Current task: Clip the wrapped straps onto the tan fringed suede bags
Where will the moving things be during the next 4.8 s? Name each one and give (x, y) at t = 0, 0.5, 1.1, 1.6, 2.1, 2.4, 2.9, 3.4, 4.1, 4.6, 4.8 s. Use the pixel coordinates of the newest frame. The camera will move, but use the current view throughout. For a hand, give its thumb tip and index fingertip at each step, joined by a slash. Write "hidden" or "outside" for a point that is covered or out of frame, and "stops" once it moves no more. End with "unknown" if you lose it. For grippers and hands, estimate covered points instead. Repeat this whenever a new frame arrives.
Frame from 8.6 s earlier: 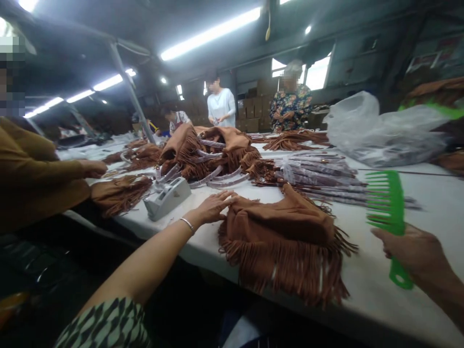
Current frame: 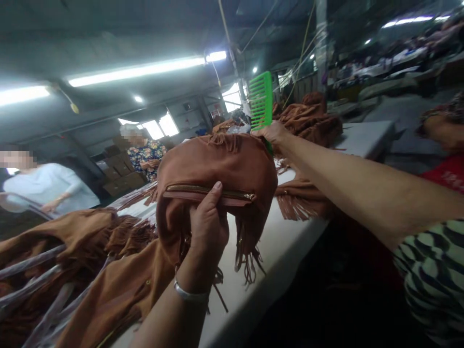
green wide-tooth comb: (263, 111) (249, 181) (265, 220) (284, 212) (275, 217) (262, 228) (219, 236) (237, 225) (261, 211) (201, 225) (248, 208)
tan fringed suede bag: (216, 193) (167, 269) (166, 240) (193, 210) (189, 242) (186, 265) (161, 278) (162, 285) stops
left hand: (216, 181)/(207, 175) (182, 256)/(182, 261) (180, 216)/(171, 217) (209, 189)/(199, 186) unknown
right hand: (248, 132)/(251, 129) (241, 186)/(246, 188) (261, 218)/(263, 221) (283, 207)/(280, 209) (273, 214)/(271, 215) (258, 223)/(254, 222) (227, 248)/(219, 234) unknown

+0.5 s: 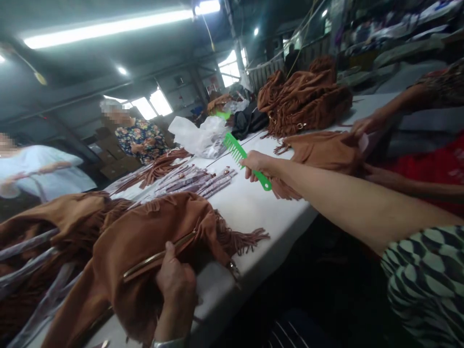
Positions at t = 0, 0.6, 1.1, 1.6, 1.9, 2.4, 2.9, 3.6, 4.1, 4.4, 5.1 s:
green wide-tooth comb: (245, 160) (261, 202) (281, 194) (272, 199) (258, 211) (214, 218) (233, 207) (258, 193) (196, 208) (244, 190) (263, 221)
tan fringed suede bag: (160, 251) (151, 225) (179, 193) (176, 228) (174, 250) (157, 258) (158, 264) (157, 260) (153, 262) (156, 263) (151, 268)
left hand: (174, 239)/(175, 243) (166, 200)/(157, 201) (197, 169)/(186, 166) unknown
right hand: (237, 166)/(242, 169) (257, 200)/(260, 203) (281, 189)/(278, 191) (270, 196)/(268, 197) (254, 205)/(250, 205) (222, 230)/(214, 216) unknown

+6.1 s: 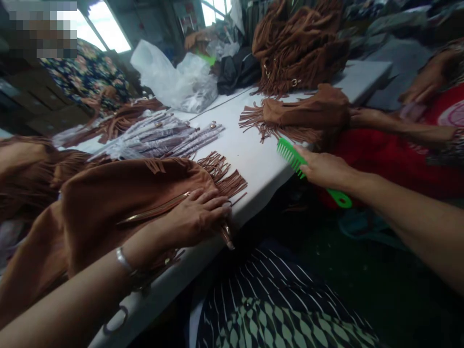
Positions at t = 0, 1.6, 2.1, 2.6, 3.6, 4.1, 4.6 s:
green wide-tooth comb: (308, 170) (252, 163) (232, 193) hidden (241, 115) (266, 135) (269, 143)
tan fringed suede bag: (138, 213) (144, 200) (135, 208) (132, 219) hidden hidden (191, 210)
left hand: (213, 226)/(228, 207) (219, 202)/(213, 202) (214, 214)/(206, 213) (202, 244)/(199, 238) unknown
right hand: (302, 165)/(297, 144) (266, 168)/(244, 160) (230, 182)/(218, 165) unknown

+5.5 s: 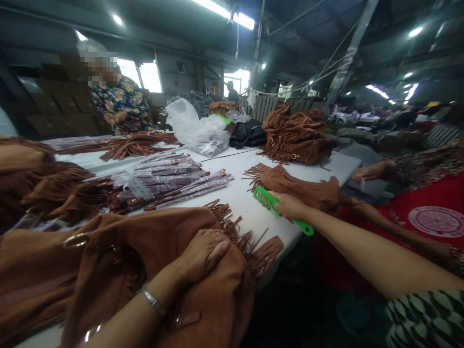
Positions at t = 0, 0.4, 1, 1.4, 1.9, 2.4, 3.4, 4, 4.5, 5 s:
green wide-tooth comb: (280, 209) (233, 231) (271, 215) (255, 212) (268, 215) (271, 241) (277, 210) (241, 234) (235, 223) (229, 214)
tan fringed suede bag: (170, 280) (173, 274) (164, 281) (164, 286) (165, 296) (164, 300) (173, 289) (176, 284) (170, 287) (170, 283)
left hand: (228, 242)/(232, 249) (229, 240)/(231, 242) (229, 242)/(228, 251) (229, 245)/(224, 257) (227, 251)/(220, 264) (227, 252)/(220, 261) (228, 249)/(227, 255) (229, 248)/(225, 250) (226, 246)/(216, 255) (223, 247)/(216, 256)
right hand: (278, 204)/(270, 191) (249, 245)/(229, 225) (267, 212)/(257, 200) (261, 215)/(246, 204) (262, 209)/(258, 207) (268, 208)/(273, 214) (267, 205)/(270, 206) (220, 219)/(219, 213) unknown

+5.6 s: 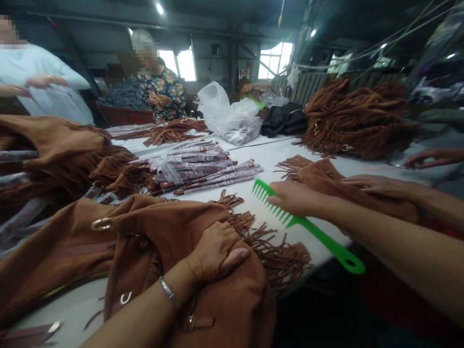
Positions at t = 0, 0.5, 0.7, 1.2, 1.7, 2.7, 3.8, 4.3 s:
green wide-tooth comb: (301, 220) (295, 214) (290, 213) (302, 216) (306, 223) (253, 193) (321, 242) (333, 208)
tan fringed suede bag: (188, 273) (183, 275) (181, 277) (185, 275) (193, 272) (192, 272) (232, 238) (211, 264)
left hand: (247, 250)/(236, 253) (246, 253)/(236, 256) (246, 254)/(234, 257) (246, 257)/(241, 254) (203, 216)/(204, 207) (203, 256)/(209, 258) (250, 184)/(251, 184) (229, 230)/(239, 224)
right hand: (269, 202)/(272, 200) (277, 195)/(276, 195) (264, 196)/(267, 195) (280, 196)/(282, 196) (310, 228)/(305, 224) (257, 196)/(259, 198) (320, 238)/(289, 232) (333, 209)/(325, 210)

